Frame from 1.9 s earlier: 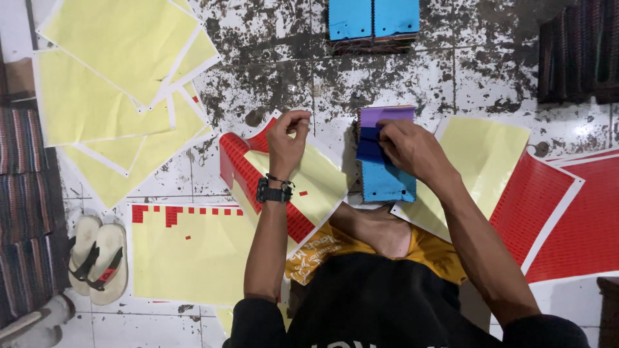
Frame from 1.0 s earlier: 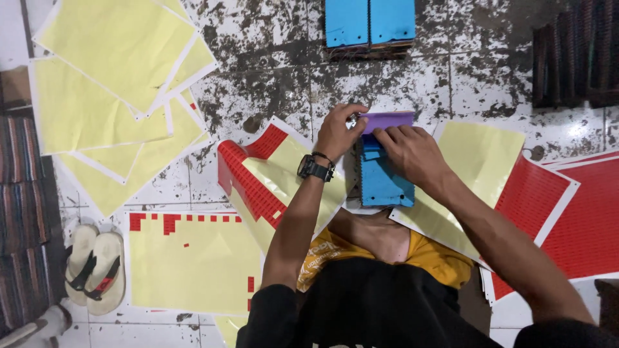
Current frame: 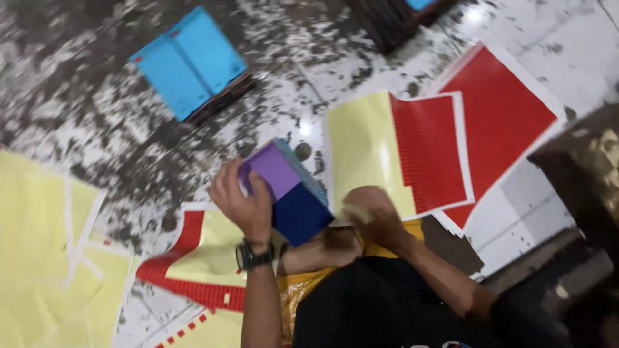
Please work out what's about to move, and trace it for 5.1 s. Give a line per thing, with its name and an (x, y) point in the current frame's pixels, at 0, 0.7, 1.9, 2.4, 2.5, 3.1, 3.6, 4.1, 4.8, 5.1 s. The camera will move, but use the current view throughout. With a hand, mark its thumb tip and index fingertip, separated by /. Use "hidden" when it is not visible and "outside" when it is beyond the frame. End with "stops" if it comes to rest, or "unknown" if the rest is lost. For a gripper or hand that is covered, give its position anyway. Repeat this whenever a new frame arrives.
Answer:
small red sticker: hidden hidden (385, 186) (385, 169) (387, 173) (377, 171) (368, 164) (362, 160) (351, 174) (353, 169)
small red sticker: hidden hidden hidden hidden hidden (381, 183) (374, 175) (369, 168) (358, 181) (361, 176)
small red sticker: hidden hidden hidden hidden hidden hidden hidden (376, 182) (366, 191) (369, 186)
left hand: (256, 171)/(243, 159) (383, 190)/(380, 183) (382, 192)/(383, 187) (391, 196)/(383, 170) (391, 194)/(384, 173) (385, 193)/(374, 171) (383, 190)/(363, 165) (367, 177)/(359, 161) (351, 188)/(346, 175) (354, 182)/(351, 170)
right hand: (345, 215)/(350, 194) (385, 188)/(397, 188) (388, 188)/(399, 184) (387, 202)/(392, 194) (386, 197)/(394, 186) (390, 186)/(396, 187) (385, 178)/(399, 176) (384, 195)/(392, 194) (387, 181)/(397, 180) (389, 179)/(397, 180)

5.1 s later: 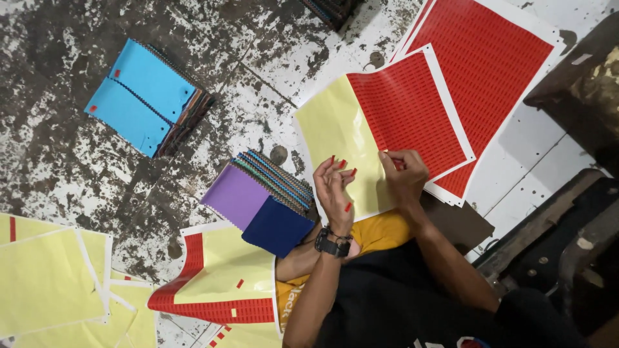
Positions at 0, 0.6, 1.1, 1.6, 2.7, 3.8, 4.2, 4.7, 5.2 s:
fabric swatch book: (262, 205) (262, 205) (262, 205) (262, 205) (262, 205) (262, 205) (259, 195) (263, 189) (252, 202)
small red sticker: (333, 158) (330, 118) (319, 140) (332, 158) hidden (218, 182) (210, 180) hidden hidden
small red sticker: (342, 163) (344, 123) (330, 143) (341, 164) (230, 204) hidden hidden hidden (205, 197)
small red sticker: (353, 172) (355, 128) (339, 148) (348, 168) hidden hidden hidden hidden hidden
small red sticker: (348, 207) (328, 182) (331, 195) (339, 210) hidden hidden hidden hidden hidden
small red sticker: hidden hidden (335, 203) (343, 217) hidden hidden hidden hidden hidden
left hand: (335, 172)/(331, 159) (310, 141)/(326, 117) (313, 158)/(318, 139) (325, 174)/(330, 158) (228, 220)/(248, 211) (216, 213)/(218, 204) (218, 197)/(210, 184) (219, 200)/(207, 184) (211, 209)/(194, 195)
right hand: (380, 155)/(389, 154) (349, 187)/(351, 181) (373, 150)/(383, 141) (376, 143)/(386, 138) (265, 205)/(261, 203) (224, 180)/(225, 177) (225, 175)/(225, 170) (229, 161)/(228, 158) (219, 191)/(216, 186)

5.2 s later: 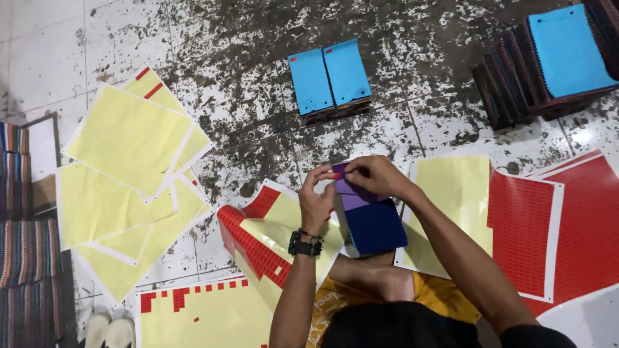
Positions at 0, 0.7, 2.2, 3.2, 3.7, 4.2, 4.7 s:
small red sticker: (335, 176) (340, 177) (345, 165) hidden hidden hidden hidden
small red sticker: hidden hidden hidden (341, 188) (344, 180) (343, 172) hidden
left hand: (329, 187)/(330, 168) (333, 187)/(337, 172) (327, 184)/(332, 168) (332, 181)/(333, 172) (331, 176)/(330, 166) (321, 186)/(327, 174) (331, 179)/(343, 169)
right hand: (351, 179)/(349, 175) (350, 179)/(347, 173) (354, 164)/(355, 161) (353, 187)/(350, 187) (352, 183)/(352, 181) (351, 174)/(352, 176) (353, 170)/(356, 163)

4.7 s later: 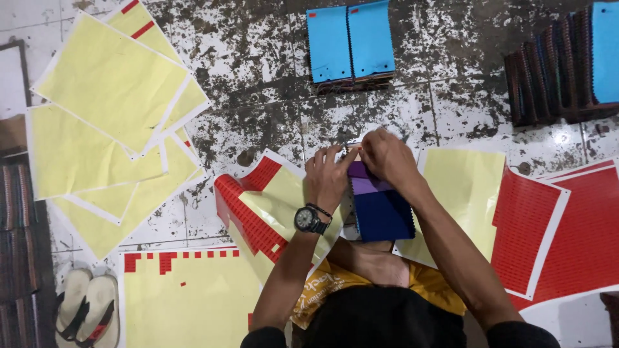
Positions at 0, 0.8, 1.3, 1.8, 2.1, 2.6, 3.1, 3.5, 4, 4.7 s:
small red sticker: hidden (317, 183) hidden hidden hidden hidden hidden hidden hidden (349, 179)
small red sticker: hidden (317, 172) (356, 172) (355, 156) (356, 146) (357, 156) (355, 151) hidden hidden hidden
left hand: (339, 161)/(354, 151) (326, 141)/(336, 138) (358, 139)/(363, 142) (323, 151)/(326, 144) (340, 162)/(344, 152) (351, 166)/(351, 164) (340, 164)/(347, 157) (346, 166)/(357, 156) (329, 164)/(339, 155) (329, 136)/(332, 130)
right hand: (364, 153)/(367, 146) (371, 180)/(370, 173) (367, 169)/(365, 171) (362, 161)/(363, 161) (365, 151)/(363, 151) (365, 159)/(365, 159) (363, 159)/(362, 156) (369, 153)/(369, 136) (374, 145)/(376, 153) (357, 182)/(358, 182)

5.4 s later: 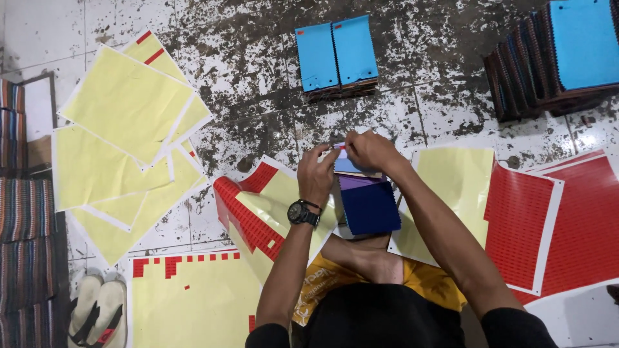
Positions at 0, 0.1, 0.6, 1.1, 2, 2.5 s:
left hand: (329, 156)/(338, 151) (328, 157)/(342, 150) (323, 163)/(331, 151) (332, 147)/(338, 144) (345, 154)/(346, 152) (351, 171)/(352, 167)
right hand: (348, 153)/(352, 152) (347, 152)/(353, 151) (359, 147)/(359, 143) (359, 183)/(358, 161) (377, 226)/(374, 210) (406, 223)/(413, 211)

